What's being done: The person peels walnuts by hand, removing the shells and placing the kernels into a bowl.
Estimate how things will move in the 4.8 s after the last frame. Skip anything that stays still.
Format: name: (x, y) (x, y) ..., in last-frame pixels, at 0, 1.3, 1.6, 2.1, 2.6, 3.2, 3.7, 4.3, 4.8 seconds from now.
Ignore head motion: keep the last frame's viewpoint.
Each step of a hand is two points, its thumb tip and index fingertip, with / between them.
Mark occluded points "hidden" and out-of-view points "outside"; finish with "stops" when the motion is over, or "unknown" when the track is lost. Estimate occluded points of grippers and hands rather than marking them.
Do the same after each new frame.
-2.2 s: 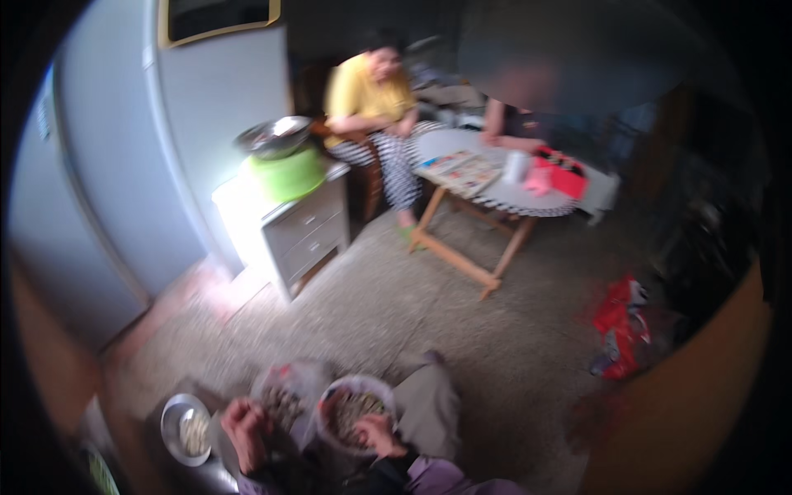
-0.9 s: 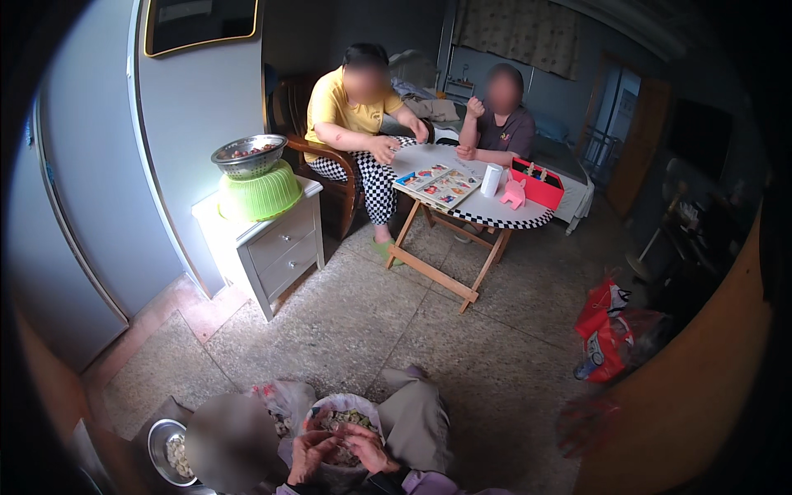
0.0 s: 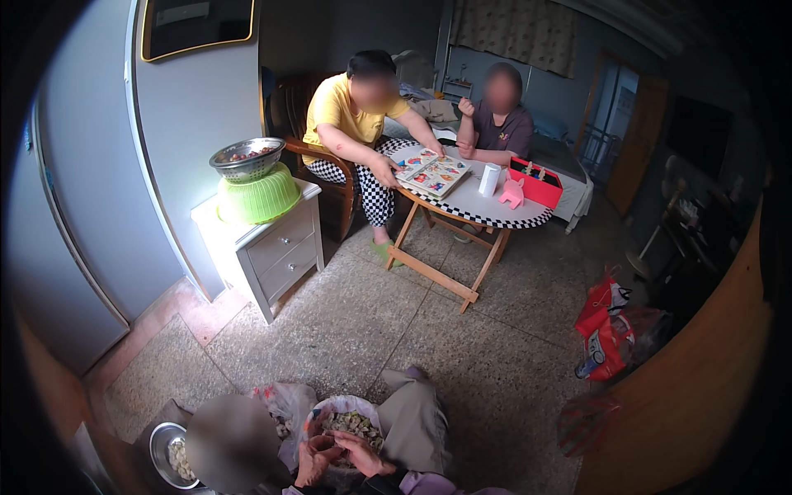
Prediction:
left hand: (341, 449)/(340, 445) (330, 445)/(330, 444) (327, 441)/(330, 444) (336, 444)/(334, 446) (317, 440)/(324, 442) (303, 432)/(313, 433) (328, 434)/(331, 436) (337, 437)/(336, 437) (328, 430)/(332, 434)
right hand: (338, 439)/(326, 433) (334, 442)/(330, 446) (333, 442)/(328, 447) (338, 450)/(326, 447) (338, 449)/(327, 443) (354, 423)/(337, 424) (358, 415)/(336, 420) (339, 430)/(327, 428) (341, 436)/(336, 434)

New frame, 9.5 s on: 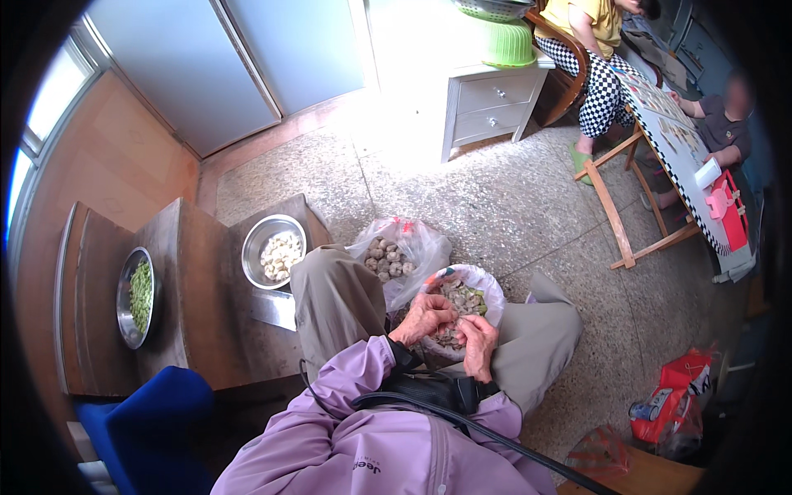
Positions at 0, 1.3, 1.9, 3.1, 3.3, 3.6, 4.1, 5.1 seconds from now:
garlic clove: (455, 318) (462, 319) (306, 229) hidden hidden hidden hidden hidden
left hand: (456, 313)/(454, 318) (462, 314)/(461, 318) (305, 224)/(308, 231) (444, 320)/(446, 308) (443, 310)/(448, 306) (441, 313)/(448, 308) (444, 302)/(441, 315) (458, 311)/(458, 312)
right hand: (462, 321)/(459, 319) (469, 319)/(466, 322) (470, 322)/(468, 321) (455, 318)/(456, 309) (442, 319)/(446, 311) (436, 327)/(442, 314) (455, 321)/(453, 314) (458, 324)/(462, 308)

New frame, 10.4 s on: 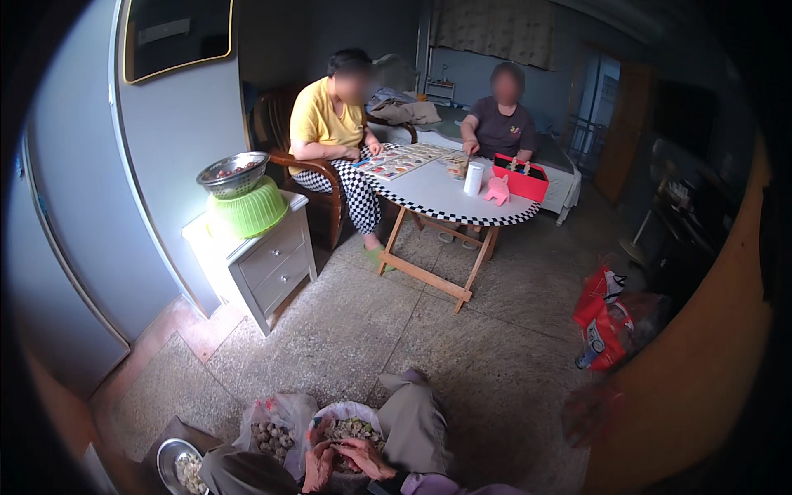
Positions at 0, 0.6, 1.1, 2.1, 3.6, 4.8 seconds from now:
left hand: (331, 447)/(337, 441) (331, 442)/(338, 442) (341, 451)/(327, 427) (322, 442)/(327, 434) (335, 444)/(334, 430) (332, 449)/(336, 449)
right hand: (339, 446)/(335, 446) (339, 462)/(335, 452) (346, 452)/(339, 452) (357, 433)/(346, 442) (350, 437)/(343, 442) (343, 450)/(342, 448)

